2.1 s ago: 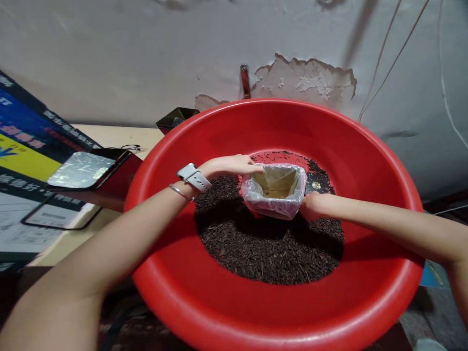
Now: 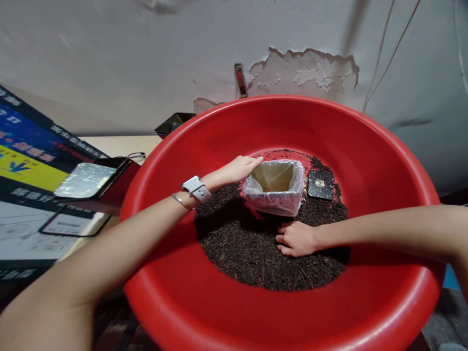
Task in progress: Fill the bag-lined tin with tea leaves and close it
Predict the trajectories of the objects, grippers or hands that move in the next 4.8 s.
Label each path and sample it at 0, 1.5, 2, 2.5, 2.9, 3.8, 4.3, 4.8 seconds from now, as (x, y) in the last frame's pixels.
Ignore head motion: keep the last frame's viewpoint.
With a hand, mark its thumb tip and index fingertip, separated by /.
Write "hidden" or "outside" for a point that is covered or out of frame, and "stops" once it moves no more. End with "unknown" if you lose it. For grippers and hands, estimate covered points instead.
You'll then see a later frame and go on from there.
bag-lined red tin: (274, 188) (274, 187) (288, 190) (288, 196) (288, 197) (288, 197) (288, 197) (290, 182)
left hand: (264, 159)/(257, 173) (265, 159)/(258, 174) (270, 175)/(269, 183) (272, 174)/(271, 183) (272, 172)/(270, 182) (270, 170)/(275, 177) (267, 172)/(270, 180) (269, 172)/(271, 181)
right hand: (278, 248)/(281, 245) (281, 250)/(285, 245) (263, 251)/(268, 246) (272, 182)/(276, 185) (272, 180)/(275, 185) (271, 179)/(271, 178) (277, 183)/(272, 179) (265, 233)/(260, 226)

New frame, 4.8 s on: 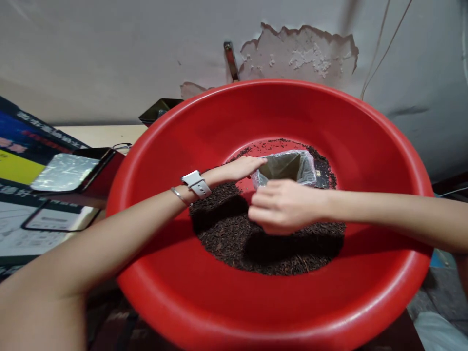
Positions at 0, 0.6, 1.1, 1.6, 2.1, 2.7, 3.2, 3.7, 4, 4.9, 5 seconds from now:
bag-lined red tin: (285, 172) (286, 179) (286, 175) (287, 171) (287, 179) (287, 179) (286, 177) (285, 184) (284, 181) (279, 181) (279, 181)
right hand: (261, 222)/(255, 215) (276, 264)/(268, 247) (257, 180)/(258, 172) (260, 199)/(260, 197) (311, 271)/(279, 247) (291, 270)/(270, 254) (261, 236)/(251, 219) (277, 166)/(274, 156) (277, 157)/(282, 153) (278, 150)/(280, 146) (277, 151)/(279, 147)

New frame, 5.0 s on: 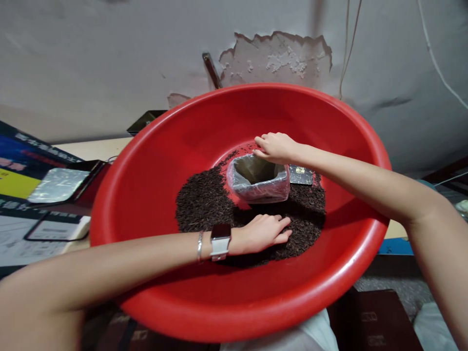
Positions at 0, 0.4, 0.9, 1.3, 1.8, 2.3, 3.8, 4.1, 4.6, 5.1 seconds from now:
bag-lined red tin: (260, 179) (263, 183) (258, 181) (258, 181) (250, 178) stops
left hand: (292, 233)/(285, 230) (257, 156)/(256, 160) (255, 164)/(255, 158) (261, 175)/(264, 173) (274, 254)/(282, 229) (250, 196)/(254, 193) (270, 264)/(292, 239) (263, 262)/(279, 250) (263, 211)/(269, 209) (251, 267)/(271, 255)
right hand: (254, 151)/(259, 147) (263, 158)/(260, 161) (258, 154)/(256, 155) (255, 155)/(258, 158) (256, 158)/(258, 161) stops

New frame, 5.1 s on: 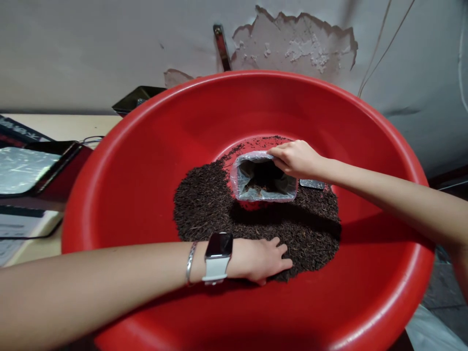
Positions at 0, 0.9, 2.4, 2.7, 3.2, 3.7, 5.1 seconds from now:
left hand: (264, 279)/(284, 266) (256, 283)/(296, 252) (297, 270)/(294, 261) (284, 202)/(279, 195) (291, 274)/(298, 239) (285, 274)/(284, 257) unknown

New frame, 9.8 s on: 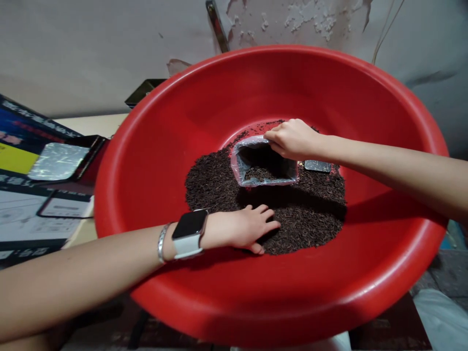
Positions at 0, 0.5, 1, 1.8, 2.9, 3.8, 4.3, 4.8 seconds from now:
left hand: (261, 254)/(281, 228) (274, 257)/(284, 242) (265, 178)/(274, 175) (264, 217)/(253, 195) (275, 178)/(276, 163) (277, 236)/(282, 204) (285, 264)/(298, 238) (272, 182)/(282, 165)

